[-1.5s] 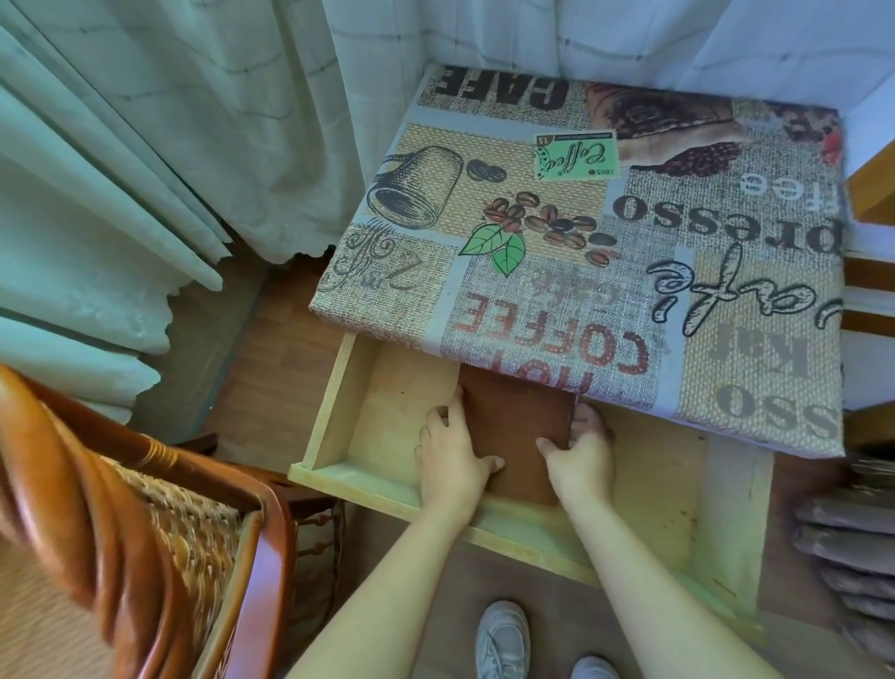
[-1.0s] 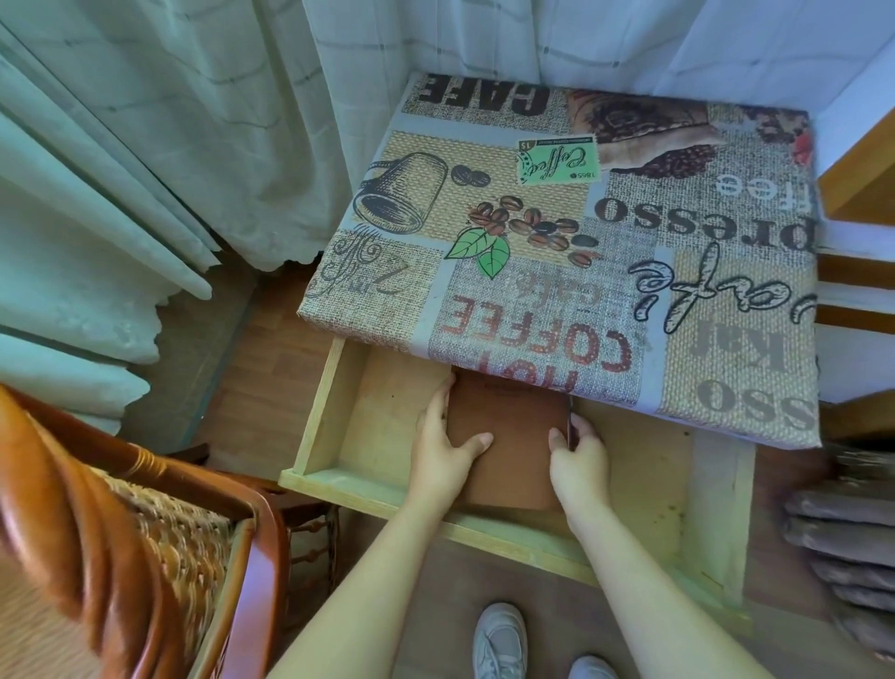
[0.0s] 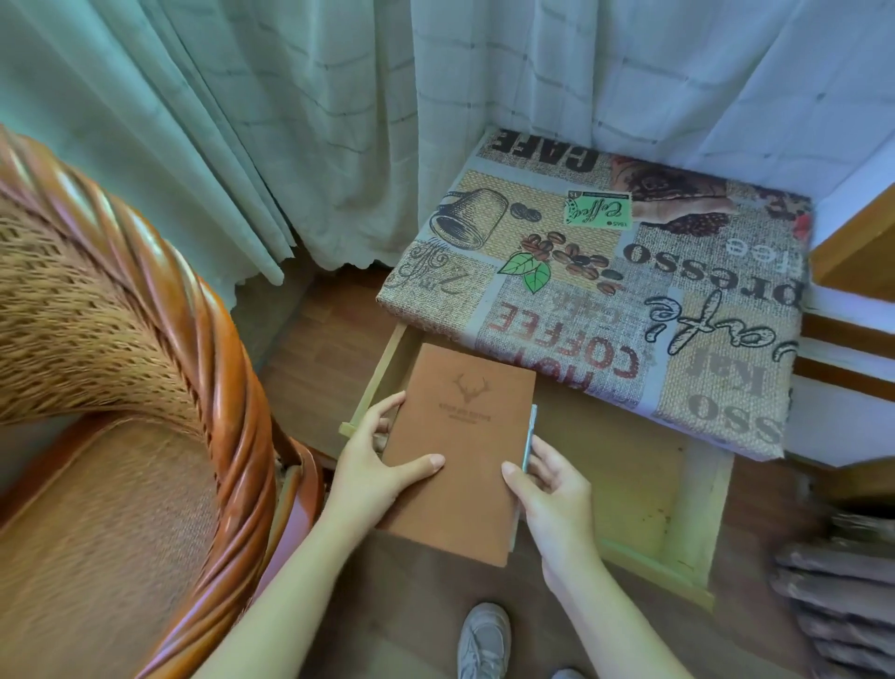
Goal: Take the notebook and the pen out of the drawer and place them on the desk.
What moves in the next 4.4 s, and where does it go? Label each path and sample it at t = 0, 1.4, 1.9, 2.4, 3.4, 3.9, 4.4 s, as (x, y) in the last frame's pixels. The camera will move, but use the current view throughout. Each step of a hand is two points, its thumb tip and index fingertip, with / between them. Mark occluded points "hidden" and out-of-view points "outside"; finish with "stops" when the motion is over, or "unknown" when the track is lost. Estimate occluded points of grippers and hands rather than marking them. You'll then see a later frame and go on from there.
brown leather notebook: (461, 452) (580, 285) stops
translucent pen: (526, 455) (641, 287) (637, 302) (637, 302) (637, 302) (637, 302) (650, 300)
light wooden drawer: (545, 469) (545, 469) (531, 447) (532, 426) (550, 383) stops
left hand: (443, 461)/(407, 394) (551, 307)/(536, 268) (500, 519)/(508, 442) (500, 473)/(496, 381) (524, 376)/(534, 320) (572, 294)/(527, 247) (567, 284)/(522, 242)
right hand: (506, 471)/(519, 433) (597, 320)/(636, 288) (544, 414)/(564, 357) (537, 396)/(562, 348) (594, 391)/(576, 340) (642, 316)/(665, 283) (645, 309)/(665, 267)

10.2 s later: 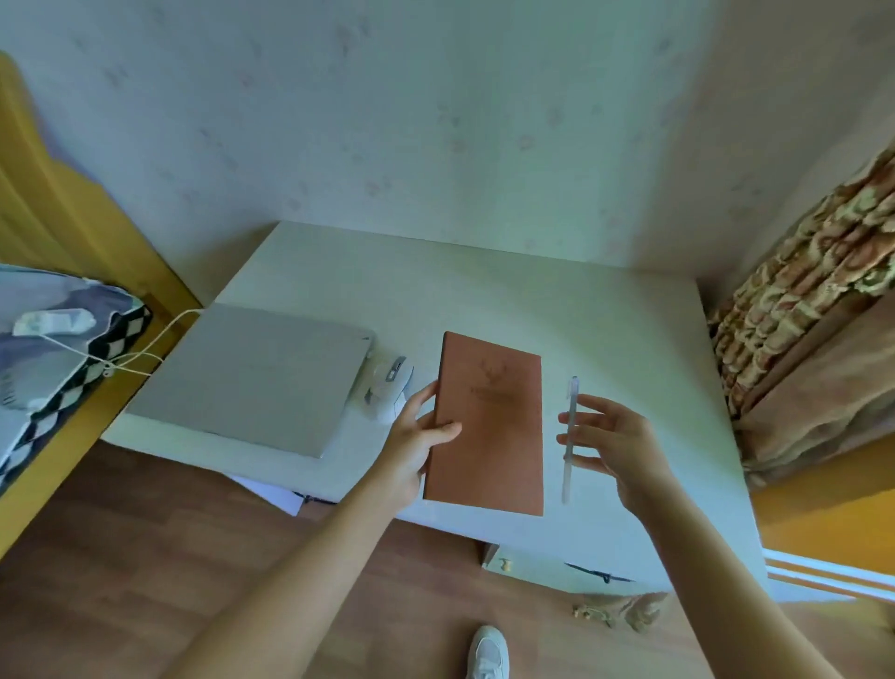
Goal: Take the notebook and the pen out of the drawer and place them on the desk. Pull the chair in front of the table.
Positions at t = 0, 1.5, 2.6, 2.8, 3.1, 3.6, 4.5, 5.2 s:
translucent pen: (569, 440) (530, 430) stops
left hand: (462, 428)/(448, 384) (475, 389)/(476, 374) outside unknown
right hand: (572, 436)/(572, 400) (536, 395)/(545, 373) unknown

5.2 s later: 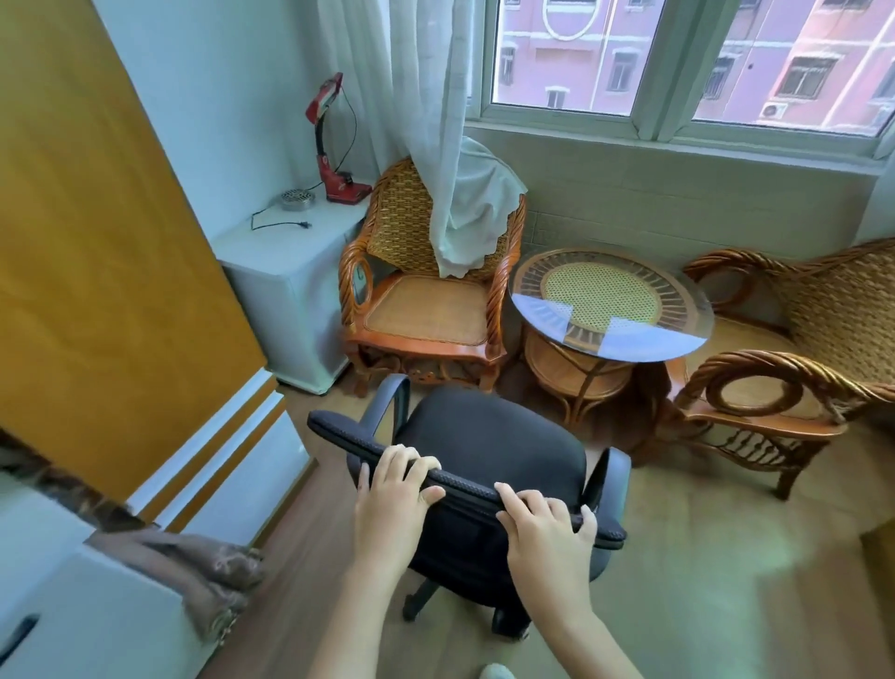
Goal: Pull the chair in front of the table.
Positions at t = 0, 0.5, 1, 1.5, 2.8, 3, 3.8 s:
black office chair: (478, 490) (419, 580) outside outside hidden hidden outside
left hand: (440, 488)/(434, 470) (366, 657)/(351, 629) outside unknown
right hand: (508, 524)/(507, 495) (455, 667)/(448, 639) outside outside unknown

